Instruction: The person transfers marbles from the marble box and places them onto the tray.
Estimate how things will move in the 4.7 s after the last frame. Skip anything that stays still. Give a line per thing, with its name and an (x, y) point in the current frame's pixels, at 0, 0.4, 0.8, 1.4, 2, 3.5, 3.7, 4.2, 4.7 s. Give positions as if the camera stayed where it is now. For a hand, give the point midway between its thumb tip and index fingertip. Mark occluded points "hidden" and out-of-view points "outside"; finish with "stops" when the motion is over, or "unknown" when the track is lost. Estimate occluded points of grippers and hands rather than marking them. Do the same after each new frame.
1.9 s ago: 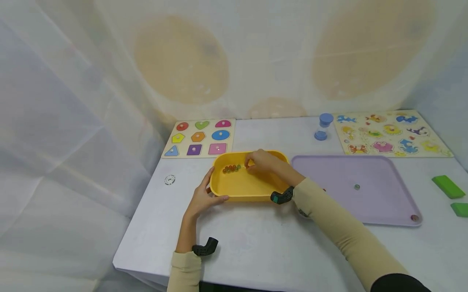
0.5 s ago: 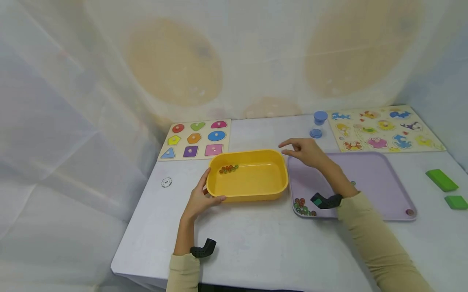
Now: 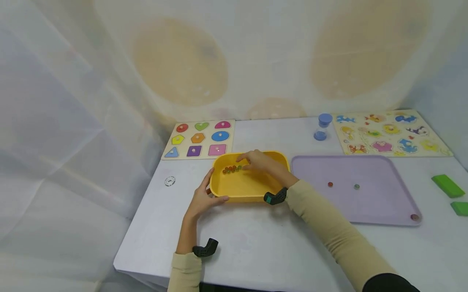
green glass marble: (240, 167) (242, 169) (260, 162) (327, 172) hidden (324, 202) (324, 202) (324, 202) hidden
green glass marble: hidden hidden (243, 167) (243, 167) (243, 167) (314, 164) (326, 170) (325, 174) (323, 183)
right hand: (241, 165) (243, 171) (261, 163) (327, 173) (270, 154) (315, 167) (327, 173) (291, 152) (245, 167)

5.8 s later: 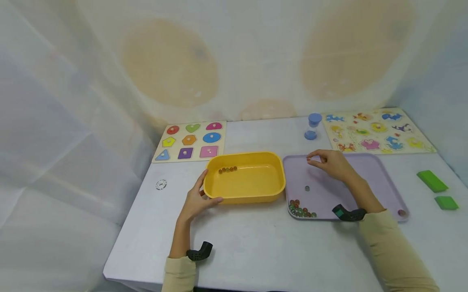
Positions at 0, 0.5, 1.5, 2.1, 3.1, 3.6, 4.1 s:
red glass marble: (309, 160) (325, 173) (325, 173) (325, 173) (325, 173) hidden hidden
red glass marble: (235, 168) (235, 168) (245, 168) (270, 157) (328, 182) stops
right hand: (308, 160) (319, 164) (246, 171) (272, 158) (295, 155) (243, 164) (243, 173)

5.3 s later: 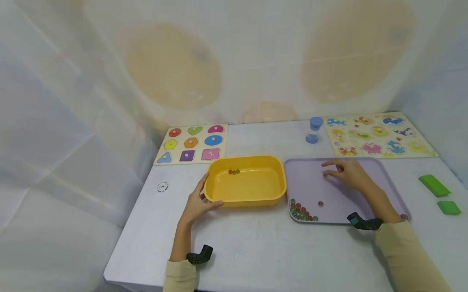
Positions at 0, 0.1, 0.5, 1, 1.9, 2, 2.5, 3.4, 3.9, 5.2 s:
green glass marble: (238, 171) (238, 171) (238, 171) (238, 171) (287, 161) (304, 166) (332, 185) stops
red glass marble: (234, 172) (234, 172) (234, 172) (234, 172) (234, 172) (234, 172) (234, 172) (234, 172) (237, 175) (324, 180)
right hand: (323, 169) (319, 164) (262, 157) (239, 172) (287, 163) (305, 167) (326, 170) (236, 170) (238, 176) (321, 172)

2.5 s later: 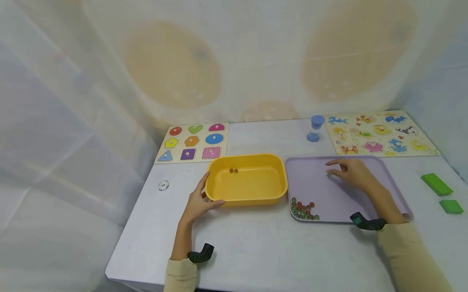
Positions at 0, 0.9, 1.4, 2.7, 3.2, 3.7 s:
red glass marble: (235, 170) (235, 170) (238, 174) (325, 179) stops
right hand: (327, 169) (237, 169) (238, 175) (322, 171) (252, 161) (231, 169)

